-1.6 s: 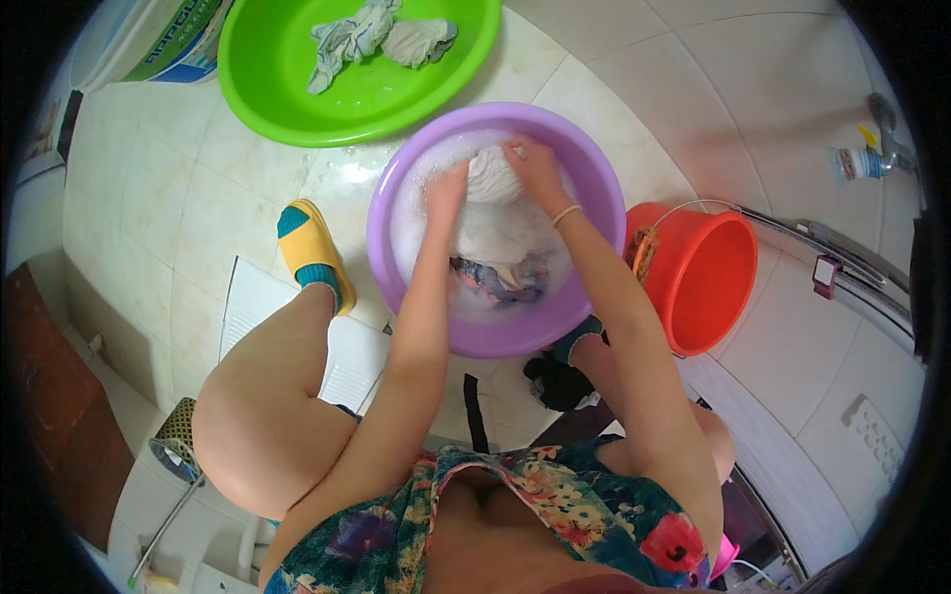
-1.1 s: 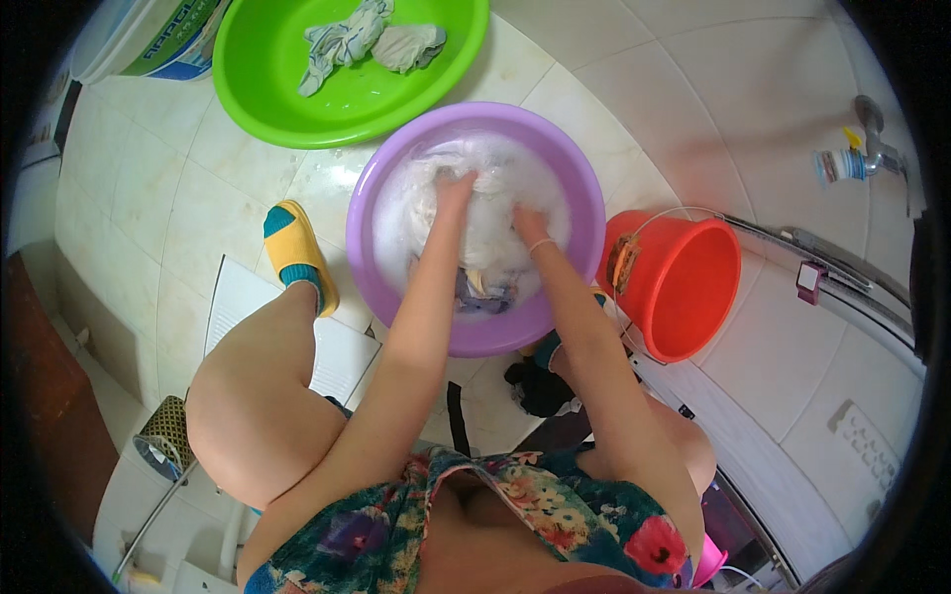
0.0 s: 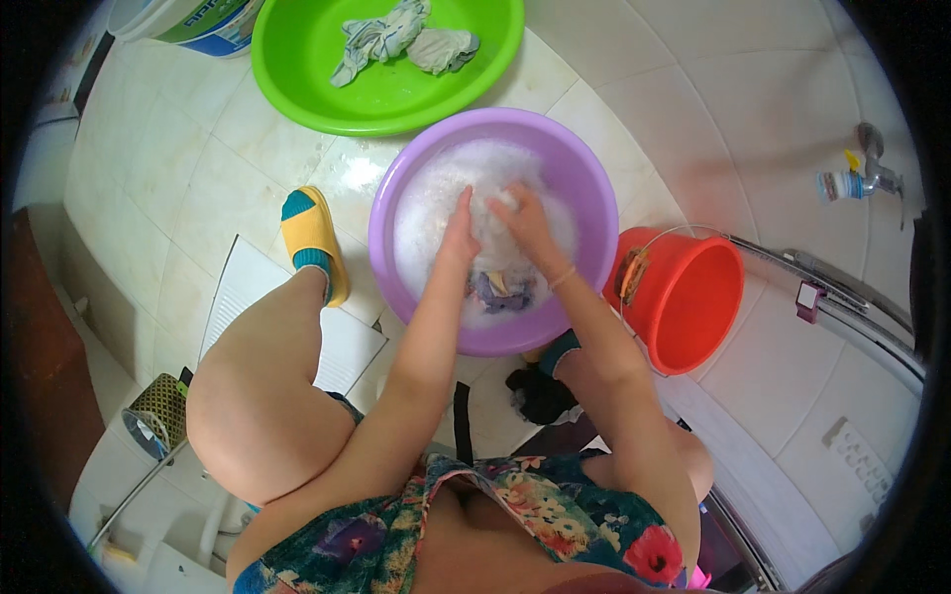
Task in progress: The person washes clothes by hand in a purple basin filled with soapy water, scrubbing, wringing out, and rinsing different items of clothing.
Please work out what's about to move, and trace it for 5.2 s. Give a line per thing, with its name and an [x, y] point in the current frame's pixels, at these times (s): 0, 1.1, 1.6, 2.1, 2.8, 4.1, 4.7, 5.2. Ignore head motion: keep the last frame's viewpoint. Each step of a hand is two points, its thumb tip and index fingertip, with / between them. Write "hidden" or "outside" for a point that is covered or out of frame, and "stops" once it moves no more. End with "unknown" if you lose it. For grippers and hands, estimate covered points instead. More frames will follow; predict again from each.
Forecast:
white garment: [487, 226] [488, 208] [497, 235] [483, 198] [494, 209] [486, 217] [523, 236] [501, 210]
left hand: [477, 190]/[488, 197] [488, 181]/[515, 185] [476, 200]/[476, 200] [489, 179]/[508, 177] [472, 190]/[490, 191] [539, 219]/[536, 212] [495, 192]/[524, 190] [478, 206]/[457, 205]
right hand: [503, 203]/[505, 191] [481, 238]/[488, 224] [511, 215]/[522, 205] [488, 220]/[493, 207] [488, 222]/[494, 216] [540, 193]/[537, 199] [533, 245]/[528, 252] [523, 180]/[532, 180]

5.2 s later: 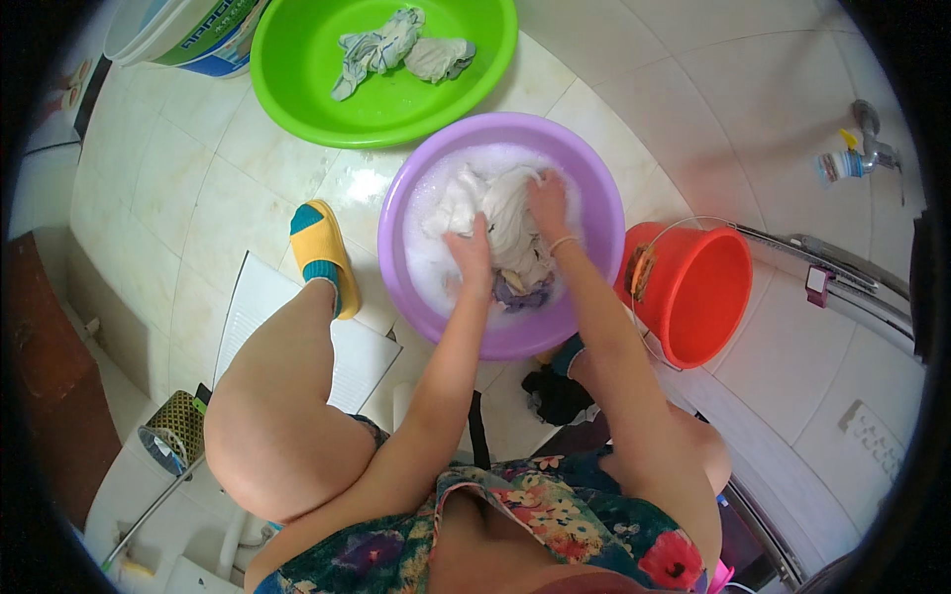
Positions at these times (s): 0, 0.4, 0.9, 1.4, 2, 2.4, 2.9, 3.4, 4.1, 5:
white garment: [502, 215] [511, 237] [516, 240] [507, 234] [488, 239] [501, 230] [483, 234] [493, 242] [507, 242] [518, 230]
left hand: [480, 214]/[459, 214] [484, 209]/[462, 212] [489, 209]/[474, 202] [484, 179]/[497, 181] [447, 176]/[467, 176] [477, 183]/[493, 187] [471, 187]/[450, 182] [486, 182]/[501, 184] [494, 194]/[476, 199] [496, 183]/[503, 190]
right hand: [523, 184]/[532, 183] [529, 190]/[536, 186] [527, 203]/[536, 193] [496, 195]/[508, 201] [476, 213]/[474, 208] [493, 185]/[495, 191] [504, 197]/[515, 198] [498, 201]/[503, 208] [518, 208]/[525, 209] [513, 178]/[518, 186]

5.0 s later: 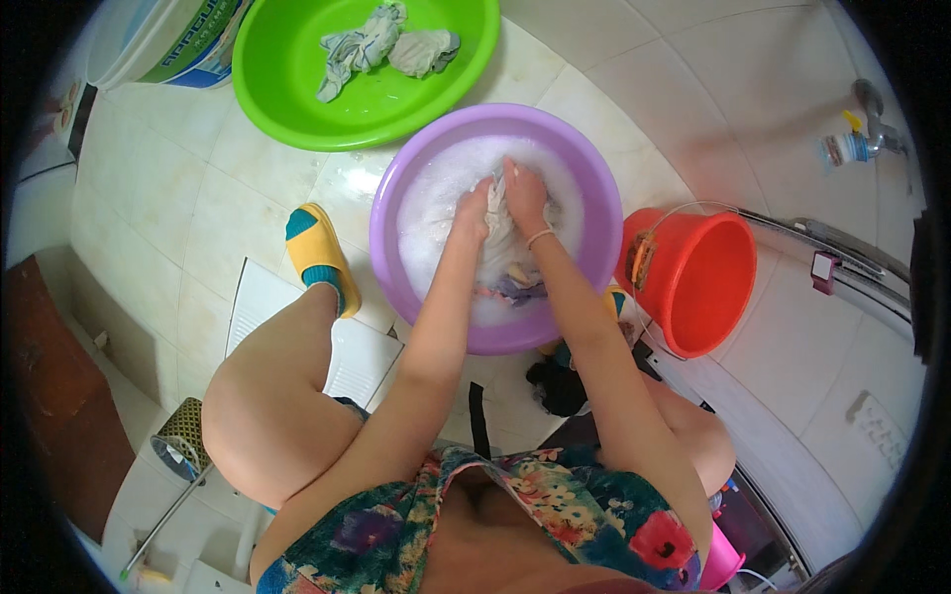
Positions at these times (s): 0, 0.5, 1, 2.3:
white garment: [498, 220] [476, 223] [468, 243] [481, 222]
left hand: [471, 174]/[480, 180] [454, 177]/[462, 176] [461, 176]/[472, 182] [448, 179]/[436, 184]
right hand: [487, 168]/[494, 175] [442, 223]/[442, 213] [451, 188]/[456, 196] [484, 185]/[494, 180]

